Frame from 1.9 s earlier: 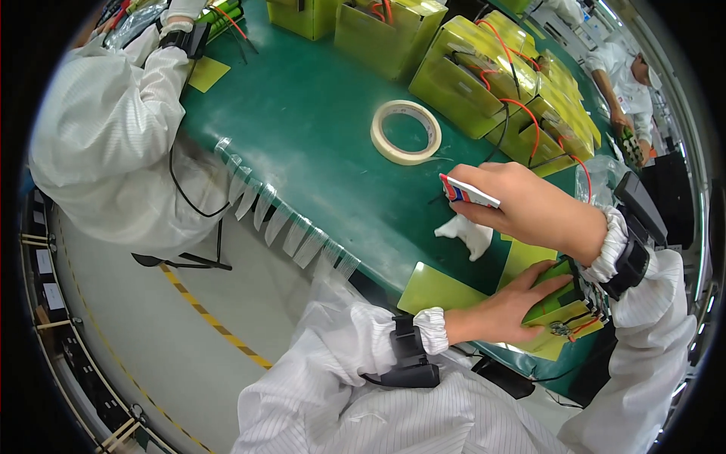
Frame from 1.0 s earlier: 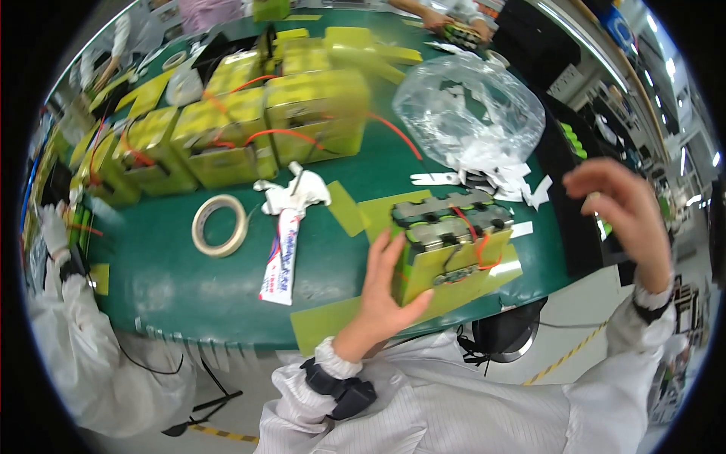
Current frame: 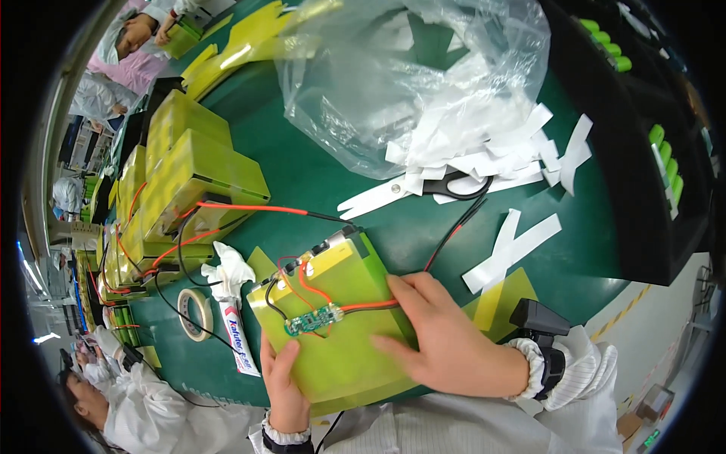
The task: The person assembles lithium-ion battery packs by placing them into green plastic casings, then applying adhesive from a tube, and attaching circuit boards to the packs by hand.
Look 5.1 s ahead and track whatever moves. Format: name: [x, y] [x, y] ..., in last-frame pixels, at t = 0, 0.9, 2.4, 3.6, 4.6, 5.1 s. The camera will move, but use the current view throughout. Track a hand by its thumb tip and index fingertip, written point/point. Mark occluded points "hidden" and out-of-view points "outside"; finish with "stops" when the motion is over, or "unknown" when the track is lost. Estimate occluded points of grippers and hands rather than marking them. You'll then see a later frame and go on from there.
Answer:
green battery pack with circuit board and wires: [335, 323] [349, 313] [339, 305] stops
long green plastic strip: [380, 394] [380, 394] [380, 394] [375, 382] [366, 385] [360, 388]
left hand: [295, 342]/[282, 308] [340, 371]/[306, 307] [326, 373]/[314, 340] [327, 365]/[321, 359] [329, 364]/[322, 365] [328, 362]/[321, 357]
right hand: [383, 341]/[396, 281] [418, 303]/[434, 251] [446, 267]/[443, 220] [431, 315]/[434, 307] [439, 309]/[434, 301] [441, 306]/[437, 299]

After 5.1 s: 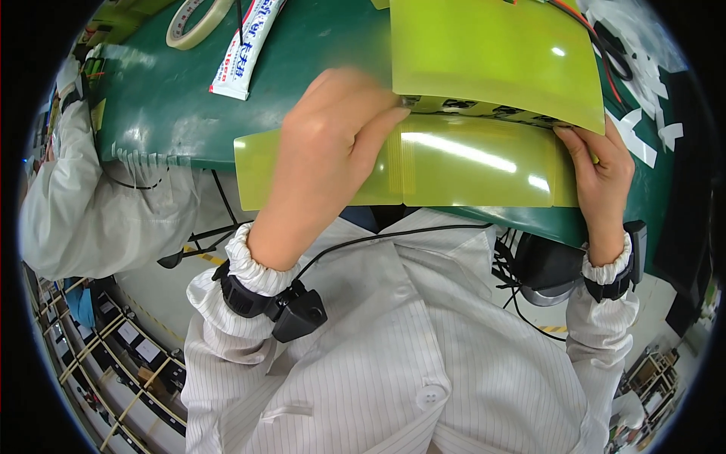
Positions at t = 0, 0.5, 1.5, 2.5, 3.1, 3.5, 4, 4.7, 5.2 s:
long green plastic strip: [442, 165] [410, 161] [454, 160] [479, 116] [477, 111] [495, 111] [505, 118] stops
left hand: [388, 112]/[384, 98] [379, 110]/[384, 88] [377, 150]/[392, 105] [346, 110]/[339, 45] [413, 101]/[372, 92] [415, 81]/[432, 32] [385, 99]/[466, 63] [381, 105]/[462, 72] [375, 111]/[465, 75]
right hand: [565, 131]/[566, 119] [570, 130]/[573, 119] [573, 142]/[578, 123] [585, 137]/[609, 117] [587, 123]/[596, 111] [586, 117]/[597, 81] [603, 158]/[636, 142] [592, 48]/[589, 40] outside

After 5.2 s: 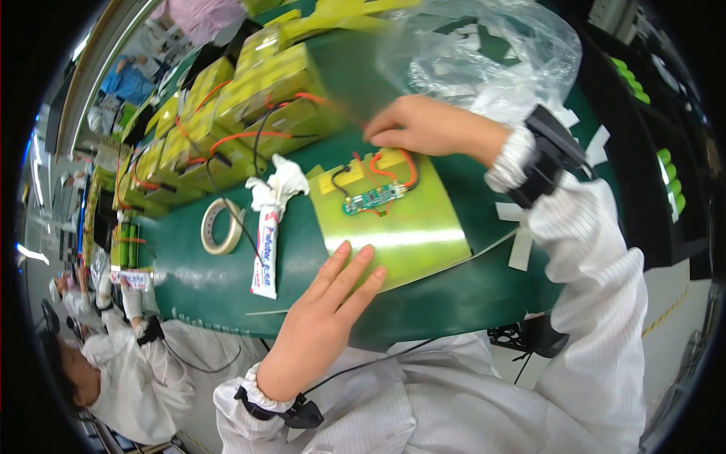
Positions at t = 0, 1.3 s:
long green plastic strip: [414, 279] [454, 259]
left hand: [341, 307]/[377, 274] [406, 272]/[450, 233]
right hand: [381, 141]/[376, 134] [467, 269]/[473, 212]

